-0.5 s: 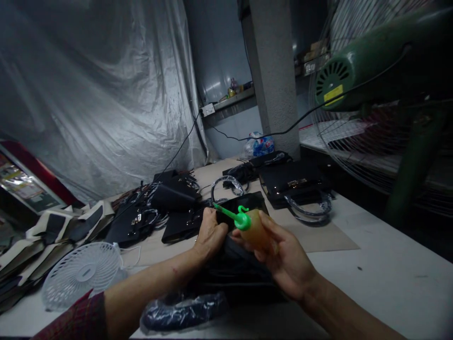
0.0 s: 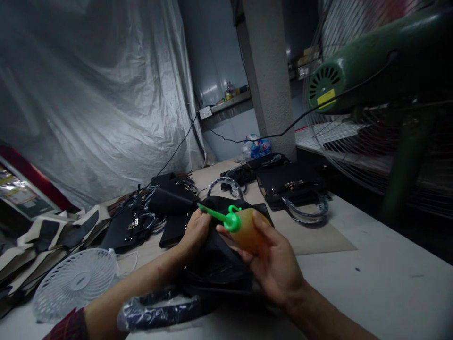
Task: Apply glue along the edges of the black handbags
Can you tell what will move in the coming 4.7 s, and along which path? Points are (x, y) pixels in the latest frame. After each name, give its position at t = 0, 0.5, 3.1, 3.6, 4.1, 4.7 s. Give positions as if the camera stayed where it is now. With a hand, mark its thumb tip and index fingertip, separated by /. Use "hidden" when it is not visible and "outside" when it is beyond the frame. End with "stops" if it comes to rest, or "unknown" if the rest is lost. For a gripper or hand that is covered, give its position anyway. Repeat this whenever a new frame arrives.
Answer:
black handbag with plastic-wrapped handles: (216, 260) (233, 283) (251, 321) hidden hidden (252, 325)
glue bottle with green nozzle: (246, 231) (283, 231) (338, 260) (338, 263) (333, 261) (339, 262)
left hand: (215, 207)/(216, 213) (241, 252)/(233, 222) (276, 261)/(283, 262) unknown
right hand: (255, 211)/(242, 214) (289, 210)/(270, 210) (332, 258)/(333, 252) (331, 262)/(333, 253) (328, 255)/(335, 255) (330, 254)/(338, 254)

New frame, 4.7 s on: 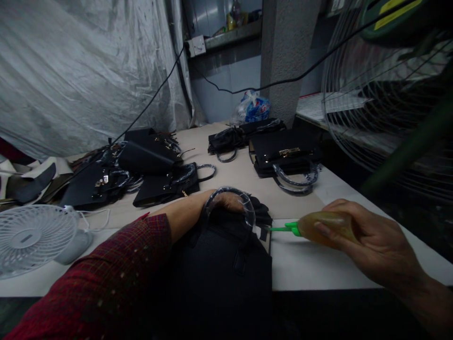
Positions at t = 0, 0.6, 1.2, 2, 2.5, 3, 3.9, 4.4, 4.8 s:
black handbag with plastic-wrapped handles: (224, 276) (223, 276) (224, 275) hidden hidden (223, 276) (216, 252) (212, 238) (211, 238)
glue bottle with green nozzle: (322, 229) (319, 232) (327, 226) (320, 224) (315, 219) (324, 223) (374, 251) (339, 238) (326, 237)
right hand: (317, 221)/(322, 221) (316, 230)/(320, 227) (316, 221)/(322, 221) (316, 223)/(322, 221) (311, 212)/(322, 218) (312, 219)/(322, 217) (365, 241)/(369, 237) (329, 237)/(336, 228) (325, 235)/(326, 230)

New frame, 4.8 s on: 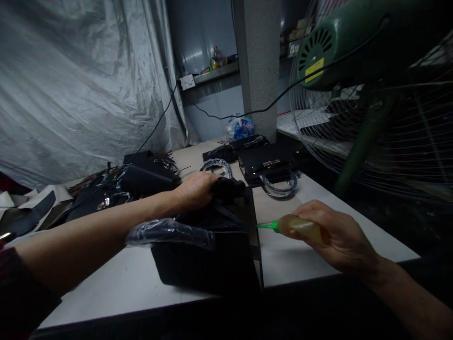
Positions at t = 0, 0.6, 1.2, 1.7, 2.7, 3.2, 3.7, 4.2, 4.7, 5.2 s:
glue bottle with green nozzle: (299, 229) (295, 218) (292, 239) (292, 237) (293, 247) (292, 240) (291, 244) (290, 247) (293, 251) (298, 246)
left hand: (208, 192)/(221, 191) (207, 191)/(219, 191) (207, 191)/(218, 192) (206, 191)/(217, 192) (206, 191)/(215, 192) (208, 192)/(215, 192) (207, 191)/(214, 190) (216, 199)/(215, 188) (211, 200)/(210, 191) (205, 202)/(207, 197)
right hand: (298, 227)/(298, 223) (295, 221)/(293, 217) (295, 232)/(291, 237) (297, 236)/(290, 238) (294, 243)/(290, 245) (294, 244)/(291, 245) unknown

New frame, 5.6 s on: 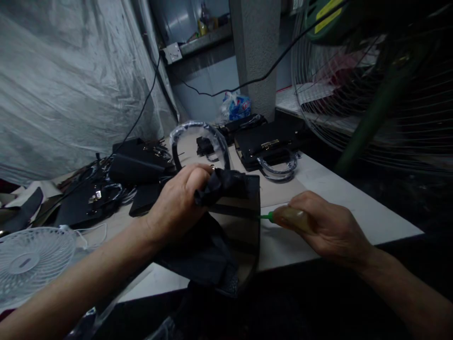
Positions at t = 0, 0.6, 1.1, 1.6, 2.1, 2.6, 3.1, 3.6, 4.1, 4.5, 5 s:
black handbag with plastic-wrapped handles: (205, 241) (206, 258) (206, 260) (205, 265) (204, 270) (205, 273) (206, 277) (207, 277) (208, 278) (208, 278) (207, 285)
glue bottle with green nozzle: (291, 218) (298, 213) (296, 214) (296, 219) (297, 220) (301, 225) (310, 250) (309, 247) (313, 254) (314, 250) (309, 249)
left hand: (203, 189)/(211, 184) (203, 204)/(215, 206) (204, 204)/(216, 207) (206, 204)/(215, 207) (207, 206)/(215, 209) (209, 209)/(215, 212) (207, 213)/(215, 217) (209, 219)/(215, 224) (210, 227)/(217, 231) (210, 230)/(219, 236) (212, 233)/(220, 239)
right hand: (286, 219)/(290, 219) (288, 214)/(293, 211) (287, 211)/(295, 211) (294, 219)/(296, 219) (291, 221)/(298, 222) (292, 220)/(300, 220) (299, 242)/(304, 240) (305, 244)/(307, 239) (305, 247)/(309, 244) (307, 246)/(312, 243) (307, 246)/(313, 240)

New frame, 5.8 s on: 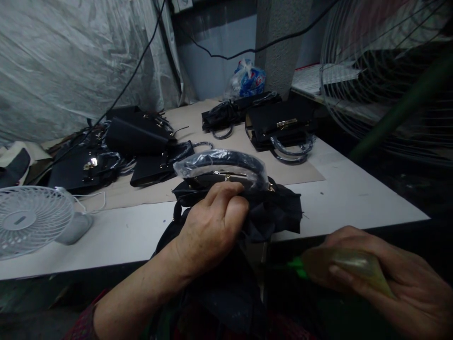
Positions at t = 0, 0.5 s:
right hand: (325, 250)/(326, 248) (333, 268)/(330, 261)

